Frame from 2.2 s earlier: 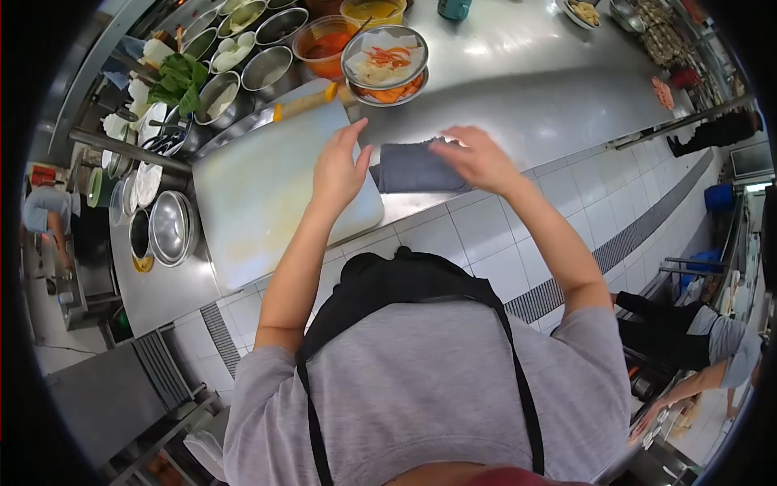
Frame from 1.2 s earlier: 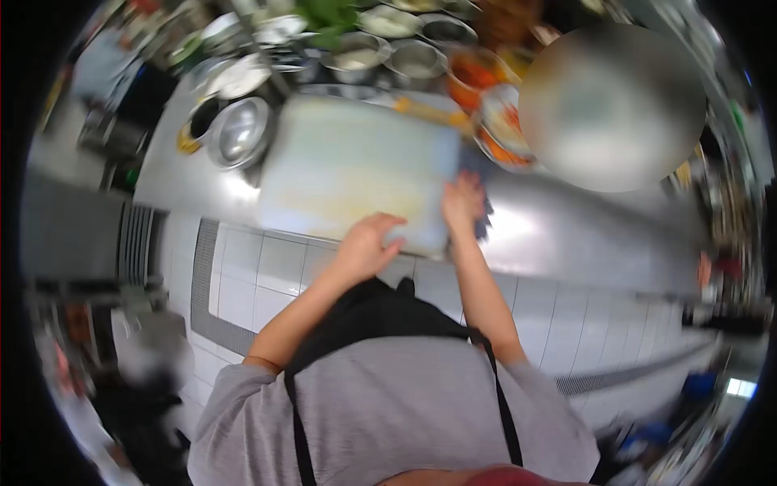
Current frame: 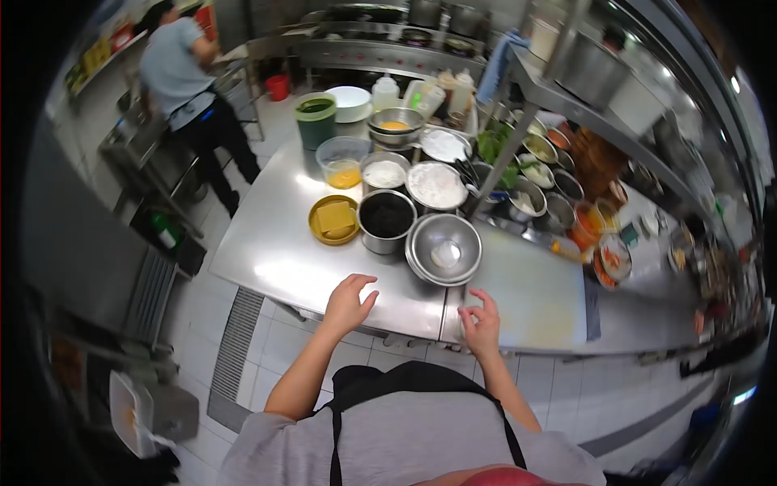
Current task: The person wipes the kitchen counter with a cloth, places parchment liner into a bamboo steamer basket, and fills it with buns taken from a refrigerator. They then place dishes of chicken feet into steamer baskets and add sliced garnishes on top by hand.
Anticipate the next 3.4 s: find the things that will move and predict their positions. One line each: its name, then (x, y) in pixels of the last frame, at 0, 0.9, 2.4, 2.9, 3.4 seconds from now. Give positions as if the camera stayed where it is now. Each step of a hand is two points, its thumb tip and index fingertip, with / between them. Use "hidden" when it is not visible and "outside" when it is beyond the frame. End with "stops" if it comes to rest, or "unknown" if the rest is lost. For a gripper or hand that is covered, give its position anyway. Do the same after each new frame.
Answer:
left hand: (376, 290)/(374, 277) (492, 395)/(504, 390) outside unknown
right hand: (460, 308)/(464, 310) (505, 450)/(513, 447) outside unknown

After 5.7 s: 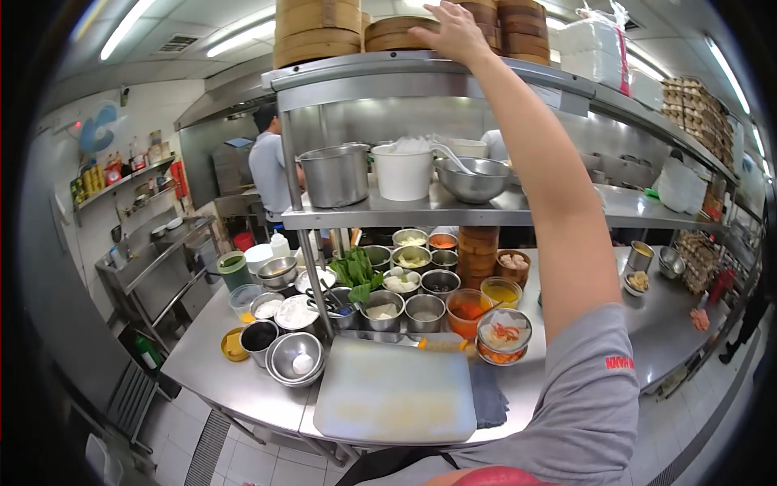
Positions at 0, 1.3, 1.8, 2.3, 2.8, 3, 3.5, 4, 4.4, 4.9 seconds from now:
medium bamboo steamer basket: (401, 35) (358, 394) (412, 405) (404, 409) stops
left hand: (248, 484)/(251, 484) (257, 455)/(260, 448) (221, 480)/(223, 476) outside unknown
right hand: (420, 32)/(430, 0) (413, 367)/(410, 357) (432, 364)/(443, 355) (213, 444)/(210, 439) outside outside unknown

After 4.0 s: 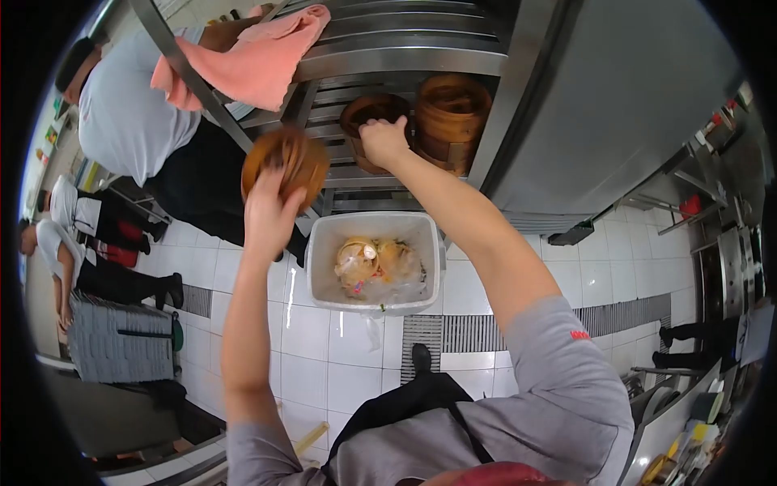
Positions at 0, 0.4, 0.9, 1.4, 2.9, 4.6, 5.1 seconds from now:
small dark bamboo steamer basket: (285, 170) (327, 375) (483, 478) outside hidden hidden hidden
small dark bamboo steamer basket: (374, 122) (394, 296) outside outside hidden hidden hidden
left hand: (299, 188)/(285, 165) (327, 370)/(326, 365) outside/(491, 466) outside unknown
right hand: (366, 140)/(367, 132) (403, 324)/(408, 302) outside outside unknown

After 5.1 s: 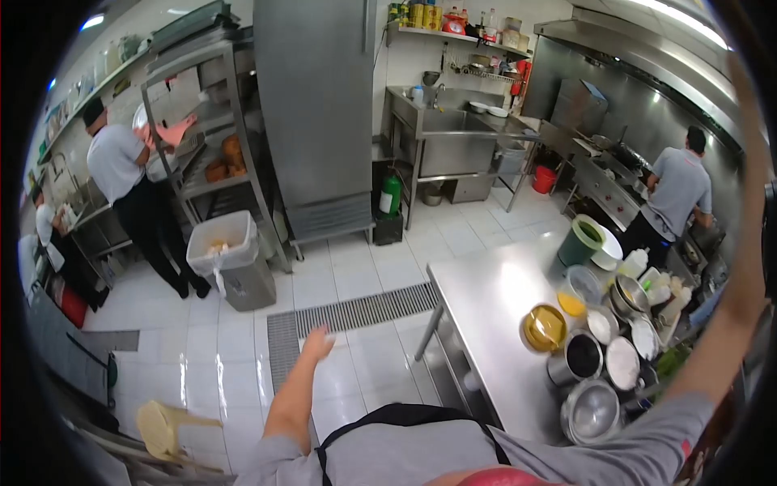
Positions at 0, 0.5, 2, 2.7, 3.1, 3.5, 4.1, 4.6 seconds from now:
refrigerator door: (316, 97) (316, 97) (232, 85) (204, 97) (237, 90) stops
white plastic bun tray: hidden hidden (335, 15) (318, 11) (324, 16) (324, 47) (302, 110) (297, 110)

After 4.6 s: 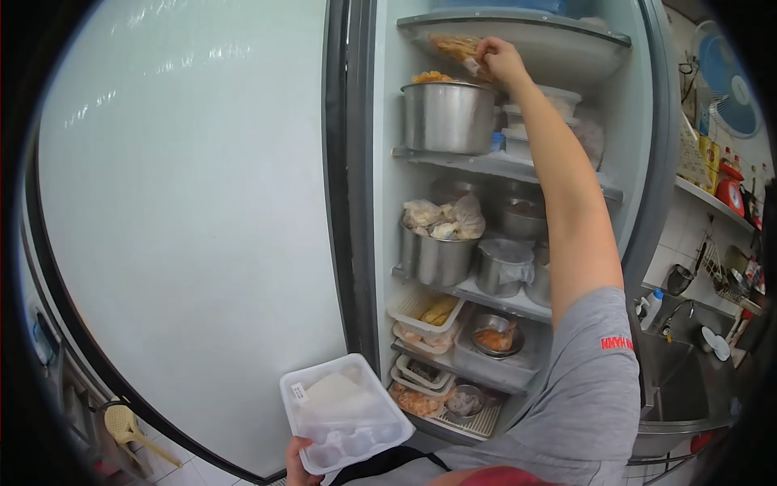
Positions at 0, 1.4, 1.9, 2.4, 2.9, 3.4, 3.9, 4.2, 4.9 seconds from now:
bundle of brown cooked meat: (461, 52) (167, 474) hidden hidden hidden hidden hidden hidden hidden
right hand: (479, 49)/(476, 47) (153, 468)/(159, 459) unknown

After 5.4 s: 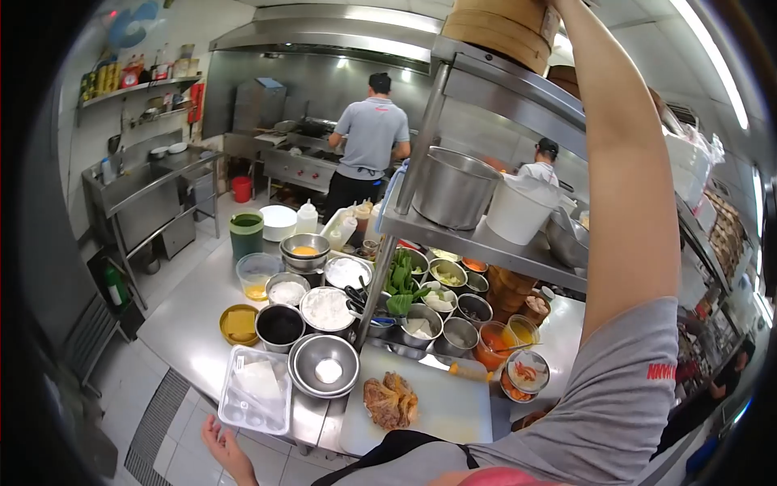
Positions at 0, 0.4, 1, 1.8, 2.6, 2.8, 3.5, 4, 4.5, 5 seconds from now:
white plastic bun tray: (256, 389) (256, 389) (266, 391) (269, 406) stops
large bamboo steamer basket: (507, 7) (508, 251) (463, 419) (461, 428) stops
round white parchment liner: (259, 378) (259, 378) (262, 383) (266, 391) (341, 396) (436, 401) (474, 417) (469, 421) stops

